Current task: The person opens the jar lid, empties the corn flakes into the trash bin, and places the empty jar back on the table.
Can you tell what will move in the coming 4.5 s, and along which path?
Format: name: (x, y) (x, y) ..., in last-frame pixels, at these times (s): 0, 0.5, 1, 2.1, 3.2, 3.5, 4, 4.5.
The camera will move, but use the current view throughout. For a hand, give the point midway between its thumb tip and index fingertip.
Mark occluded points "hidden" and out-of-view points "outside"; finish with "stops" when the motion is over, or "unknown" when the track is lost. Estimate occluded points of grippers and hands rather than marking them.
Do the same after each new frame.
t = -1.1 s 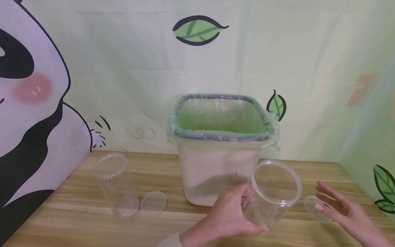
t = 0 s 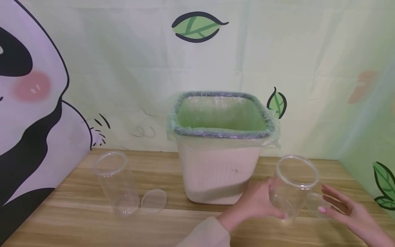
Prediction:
clear plastic jar: (293, 187) (294, 184) (298, 183) stops
left hand: (275, 193) (276, 189) (280, 189) (283, 189) (276, 185) (273, 188) (268, 191) (252, 193)
right hand: (310, 190) (309, 192) (307, 194) (307, 195) (317, 186) (319, 185) (321, 181) (324, 179)

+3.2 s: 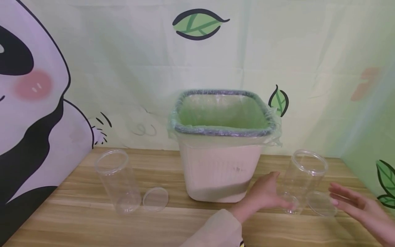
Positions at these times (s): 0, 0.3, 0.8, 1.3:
left hand: (278, 184) (275, 187) (269, 190) (253, 191)
right hand: (319, 185) (321, 183) (323, 180) (327, 177)

